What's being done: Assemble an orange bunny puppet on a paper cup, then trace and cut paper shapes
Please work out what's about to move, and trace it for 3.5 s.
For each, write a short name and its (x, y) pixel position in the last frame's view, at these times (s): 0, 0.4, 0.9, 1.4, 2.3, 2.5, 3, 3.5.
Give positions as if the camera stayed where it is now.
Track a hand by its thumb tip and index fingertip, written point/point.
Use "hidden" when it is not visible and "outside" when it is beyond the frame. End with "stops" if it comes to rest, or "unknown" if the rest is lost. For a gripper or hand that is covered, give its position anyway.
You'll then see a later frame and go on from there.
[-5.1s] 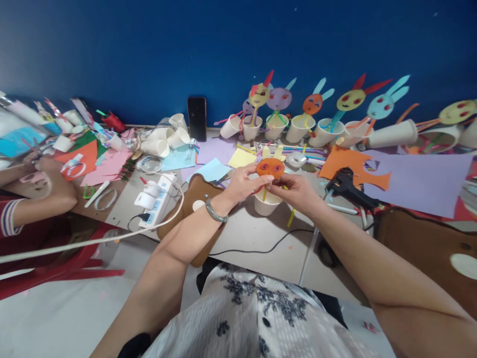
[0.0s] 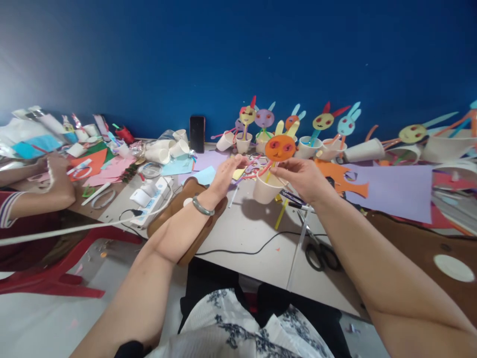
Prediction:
orange bunny puppet on paper cup: hidden (282, 161) (285, 159) (266, 171) (263, 175) (265, 174) (261, 177) (261, 177)
light blue paper square: (205, 175) (205, 175) (205, 175) (205, 175) (202, 170) (203, 168) (203, 163) (201, 163)
left hand: (244, 152)/(248, 162) (241, 152)/(243, 157) (239, 177)/(235, 179) (204, 196)/(203, 186) (221, 186)/(223, 179) (220, 184)/(220, 180) (213, 178)/(217, 174) (217, 179)/(219, 180)

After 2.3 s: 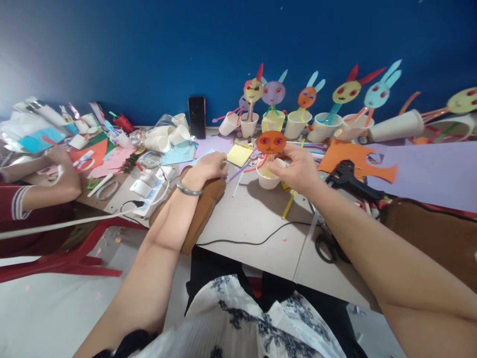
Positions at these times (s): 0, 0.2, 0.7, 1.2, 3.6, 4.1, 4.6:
yellow paper square: (238, 154) (238, 154) (238, 154) (238, 154) (217, 133) stops
left hand: (224, 174)/(227, 166) (223, 172)/(224, 167) (216, 165)/(220, 161) (220, 167)/(223, 167) (229, 162)/(232, 160) (228, 159)/(231, 160) (228, 157)/(231, 160)
right hand: (266, 164)/(271, 162) (266, 163)/(270, 160) (264, 167)/(263, 159) (264, 168)/(263, 158) (268, 152)/(272, 152) (290, 197)/(290, 201) (270, 206)/(272, 210)

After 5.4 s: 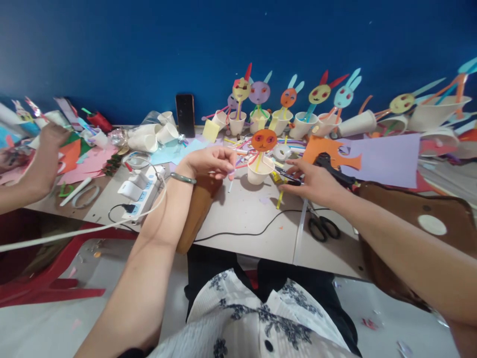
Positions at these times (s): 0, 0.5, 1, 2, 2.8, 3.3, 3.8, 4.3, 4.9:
orange bunny puppet on paper cup: (261, 157) (261, 153) (257, 145) (263, 139) stops
yellow glue stick: (275, 176) hidden hidden (273, 171) (303, 152) (282, 166) (289, 158) (297, 152) (286, 158)
left hand: (235, 172)/(229, 168) (233, 187)/(239, 187) (241, 189)/(240, 186) (252, 196)/(249, 196) (256, 189)/(256, 190) (266, 163)/(260, 170) (263, 169)/(256, 171) (220, 162)/(219, 167) (232, 148)/(224, 158)
right hand: (277, 185)/(280, 163) (254, 176)/(258, 150) (253, 168)/(259, 133) (271, 176)/(283, 176) (300, 157)/(308, 156) (288, 167)/(294, 174) (288, 166)/(294, 163) (297, 161)/(300, 157) (287, 165)/(292, 164)

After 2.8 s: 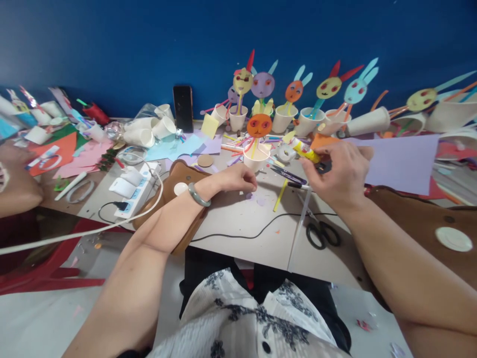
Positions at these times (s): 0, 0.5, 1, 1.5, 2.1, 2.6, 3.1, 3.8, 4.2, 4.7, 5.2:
yellow glue stick: (306, 152) (283, 166) (290, 158) (299, 152) (288, 159) (286, 165) (283, 166) (285, 163) (287, 165) (281, 169) (280, 167)
left hand: (254, 190)/(254, 191) (266, 162)/(258, 171) (262, 170)/(254, 171) (218, 160)/(215, 166) (230, 145)/(221, 156) (267, 162)/(267, 155) (265, 162)/(263, 162) (265, 162)/(261, 160) (253, 151)/(257, 150) (268, 163)/(263, 164) (264, 160)/(260, 160)
right hand: (303, 157)/(311, 156) (289, 167)/(295, 175) (288, 167)/(295, 164) (299, 162)/(302, 158) (288, 166)/(293, 165) (283, 170)/(294, 168) (281, 173)/(292, 170) (283, 170)/(293, 169) (284, 171)/(291, 168) (282, 174)/(289, 171) (280, 174)/(284, 170)

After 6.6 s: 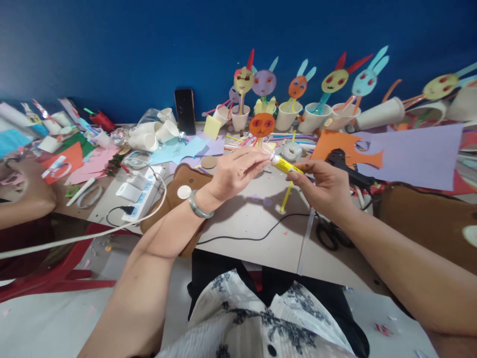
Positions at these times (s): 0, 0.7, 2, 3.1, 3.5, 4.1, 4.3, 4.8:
left hand: (268, 163)/(268, 160) (264, 150)/(260, 156) (271, 164)/(260, 170) (265, 153)/(257, 163) (269, 163)/(261, 168) (266, 159)/(256, 171) (264, 157)/(253, 169) (266, 161)/(259, 170)

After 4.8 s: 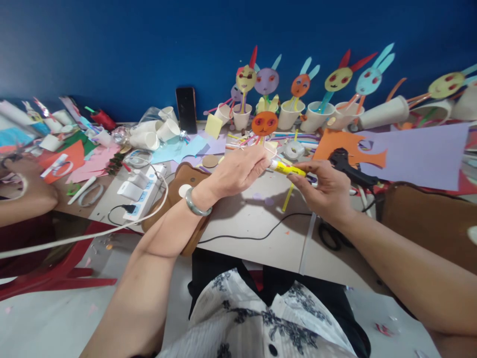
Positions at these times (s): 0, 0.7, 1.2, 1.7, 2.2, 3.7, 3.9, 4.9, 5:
orange bunny puppet on paper cup: (264, 138) (264, 138) (264, 138) (264, 138) (264, 138) (264, 138) (279, 144) (276, 129) (267, 130)
yellow glue stick: (288, 168) (290, 167) (284, 176) (291, 188) (288, 192) (299, 173) (303, 168) (311, 163) (308, 165)
left hand: (269, 159)/(261, 169) (267, 157)/(256, 167) (236, 168)/(237, 176) (254, 192)/(245, 197) (257, 190)/(244, 193) (253, 154)/(250, 156) (261, 168)/(263, 162) (267, 152)/(276, 120) (263, 153)/(267, 129)
right hand: (288, 175)/(289, 170) (292, 173)/(290, 169) (282, 181)/(282, 171) (288, 172)/(290, 181) (276, 179)/(282, 185) (292, 161)/(306, 167) (301, 155)/(315, 163) (307, 150)/(322, 160) (304, 153)/(319, 161)

